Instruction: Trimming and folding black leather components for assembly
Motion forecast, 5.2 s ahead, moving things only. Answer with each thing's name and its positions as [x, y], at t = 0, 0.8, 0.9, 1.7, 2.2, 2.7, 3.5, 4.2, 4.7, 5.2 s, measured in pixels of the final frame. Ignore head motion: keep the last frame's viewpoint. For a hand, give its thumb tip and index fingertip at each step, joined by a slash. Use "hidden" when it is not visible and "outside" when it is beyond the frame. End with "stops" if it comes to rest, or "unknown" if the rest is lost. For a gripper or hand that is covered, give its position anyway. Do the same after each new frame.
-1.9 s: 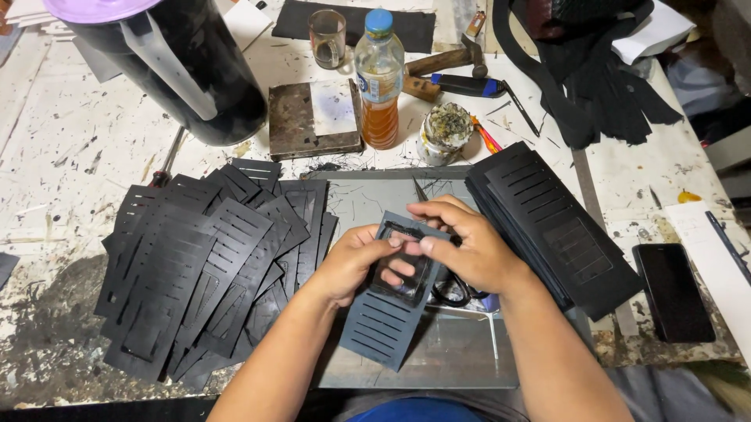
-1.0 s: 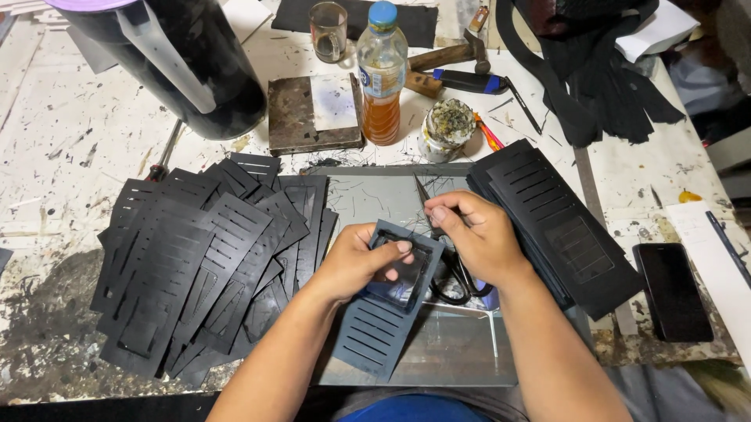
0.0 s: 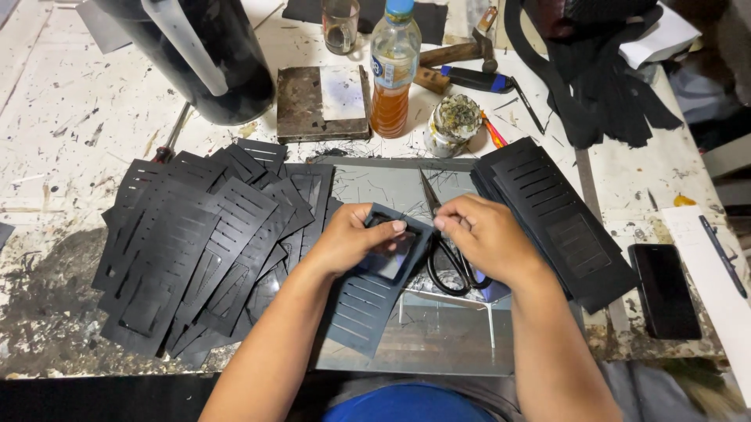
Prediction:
black slotted leather panel with window: [375, 279] [379, 284] [380, 289] [380, 303] [381, 308] [380, 310] [379, 314] [385, 309] [418, 320] [521, 243]
large black-handled scissors: [445, 244] [470, 280] [488, 300] [473, 331] [488, 321] [487, 321] [488, 326] [483, 301] stops
left hand: [403, 226]/[399, 232] [406, 241]/[405, 240] [412, 248]/[409, 253] [420, 269]/[410, 274] [420, 275]/[410, 278] [422, 277]/[413, 278] [425, 291]/[417, 292] [425, 277]/[416, 278] [406, 276]/[408, 282] [354, 228]/[388, 206]
right hand: [442, 220]/[439, 218] [484, 305]/[484, 288] [484, 333]/[506, 332] [511, 368]/[483, 353] [505, 360]/[491, 341] [496, 369]/[484, 334] [505, 375]/[492, 349] [486, 326]/[493, 310] [427, 387]/[407, 310] [510, 314]/[537, 256]

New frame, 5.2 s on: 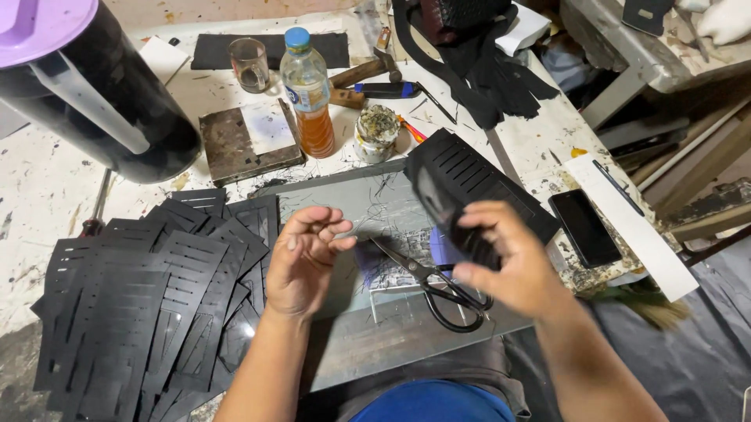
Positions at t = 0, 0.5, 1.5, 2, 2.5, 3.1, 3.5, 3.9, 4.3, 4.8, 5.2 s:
black slotted leather panel with window: [455, 218] [475, 197] [485, 199] stops
black slotted leather panel with window: [115, 346] [115, 346] [115, 346] [115, 346] [105, 340] [114, 325] [137, 339] [350, 243] [381, 216] [365, 225] [368, 234]
left hand: [297, 238]/[325, 211] [360, 250]/[369, 227] [370, 247]/[369, 233] [189, 288]/[99, 277] [106, 307]/[119, 311] [157, 316]/[104, 302] [141, 303]/[112, 302] [346, 269]/[359, 255] [312, 230]/[337, 189] [342, 207]/[327, 187] [343, 221]/[342, 200]
right hand: [455, 279]/[464, 223] [480, 237]/[502, 177] [413, 298]/[423, 270] [415, 288]/[422, 261] [410, 280]/[417, 265] [341, 289]/[337, 269] [338, 254]/[337, 245] [375, 210]/[337, 241] [382, 197]/[370, 190] [367, 216]/[360, 209] [373, 201]/[371, 181]

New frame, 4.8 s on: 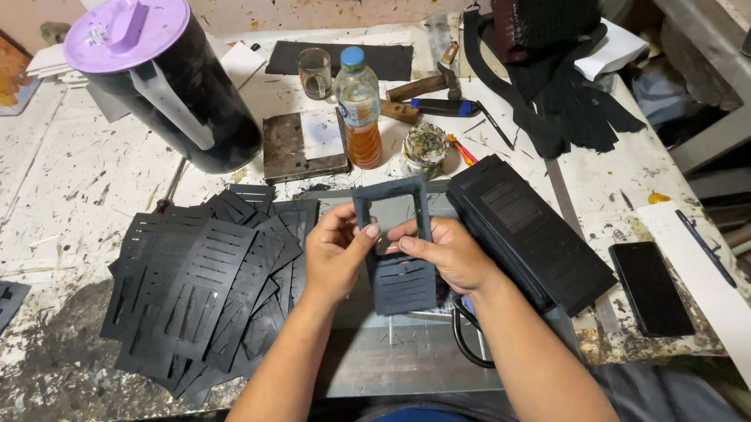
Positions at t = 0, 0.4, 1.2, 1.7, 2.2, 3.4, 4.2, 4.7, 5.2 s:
black slotted leather panel with window: [397, 247] [397, 257] [395, 253] [383, 262] [385, 297] [380, 304] stops
left hand: [374, 228]/[362, 207] [373, 243]/[376, 220] [354, 224]/[350, 228] [347, 221]/[351, 221] [379, 240]/[384, 242] [372, 236]/[386, 244] [385, 243]/[392, 253] stops
right hand: [398, 240]/[393, 231] [406, 226]/[409, 204] [404, 216]/[375, 237] [390, 242]/[389, 247] [395, 241]/[388, 236] [384, 247]/[396, 232] [394, 240]/[409, 246] [394, 244]/[404, 248] [393, 244]/[401, 249]

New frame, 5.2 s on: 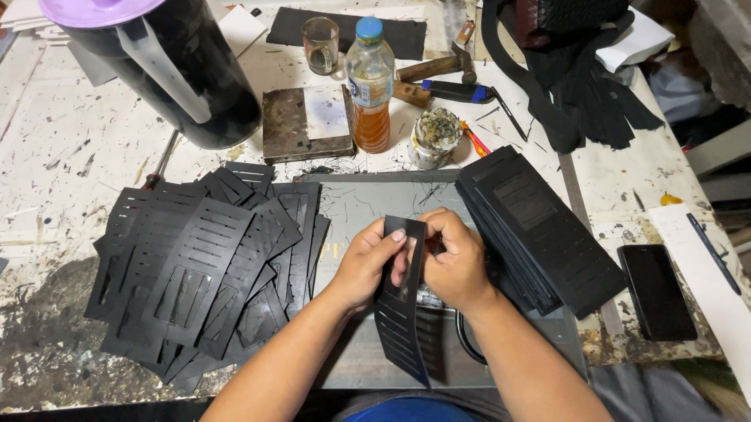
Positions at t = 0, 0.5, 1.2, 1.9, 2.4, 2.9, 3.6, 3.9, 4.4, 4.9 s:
black slotted leather panel with window: [400, 298] [396, 299] [396, 298] [393, 298] [392, 298] [393, 297] [339, 287] [349, 292] [364, 295] [403, 295]
left hand: [402, 234]/[406, 243] [405, 235]/[407, 242] [402, 234]/[405, 241] [401, 233]/[405, 239] [401, 233]/[405, 238] [393, 227]/[397, 234] [353, 221]/[375, 219] [364, 219]/[387, 222] [385, 222]/[390, 233] [392, 227]/[401, 231]
right hand: [413, 235]/[423, 241] [413, 233]/[426, 243] [413, 232]/[425, 242] [409, 233]/[422, 242] [412, 231]/[425, 242] [415, 227]/[423, 234] [409, 237]/[413, 232] [390, 250]/[398, 226] [403, 239]/[400, 235] [427, 223]/[424, 229]

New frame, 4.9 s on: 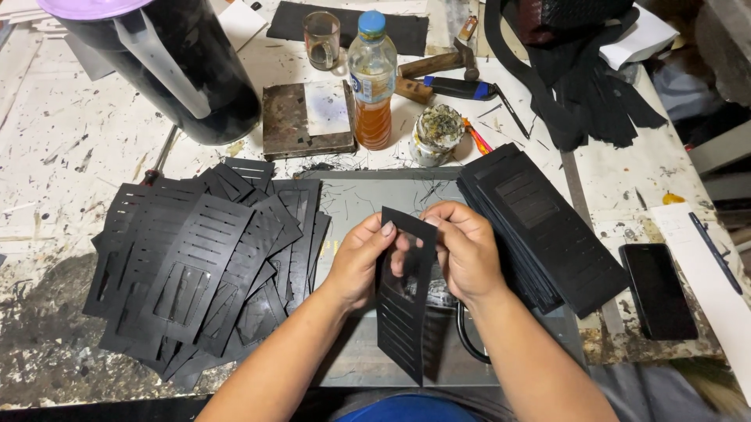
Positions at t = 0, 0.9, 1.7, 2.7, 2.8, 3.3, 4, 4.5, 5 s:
black slotted leather panel with window: [404, 293] [384, 292] [396, 296] [399, 296] [403, 296] [399, 297] [398, 296] [398, 297] [402, 302]
left hand: [393, 225]/[401, 229] [383, 219]/[390, 229] [400, 229]/[406, 235] [400, 230]/[407, 235] [399, 228]/[407, 228] [402, 229]/[402, 227] [409, 231]/[409, 233] stops
right hand: [428, 221]/[425, 227] [427, 222]/[429, 210] [413, 233]/[432, 231] [416, 231]/[433, 235] [417, 230]/[436, 237] [408, 236]/[429, 238] stops

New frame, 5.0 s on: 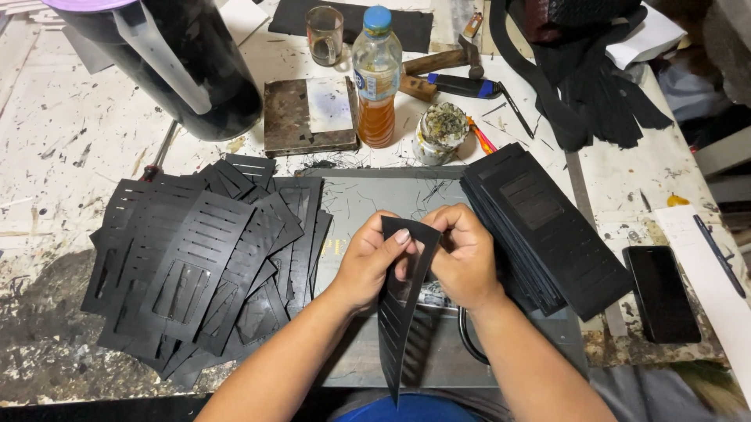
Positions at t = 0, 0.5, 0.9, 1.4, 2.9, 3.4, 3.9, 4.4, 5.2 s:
black slotted leather panel with window: [401, 302] [403, 302] [401, 300] [399, 299] [385, 298] [396, 299] [387, 293] [404, 300] [372, 299]
left hand: [407, 234]/[408, 233] [408, 236]/[411, 237] [407, 233]/[408, 232] [404, 232]/[405, 230] [393, 223]/[399, 237] [403, 232]/[407, 236] [391, 217]/[399, 234] [396, 233]/[411, 202] [405, 253]/[398, 247]
right hand: [411, 237]/[433, 238] [411, 238]/[433, 243] [411, 234]/[434, 243] [415, 234]/[433, 237] [420, 232]/[432, 234] [409, 234]/[437, 244] [421, 233]/[435, 234] [421, 230]/[421, 222] [414, 238]/[413, 230]

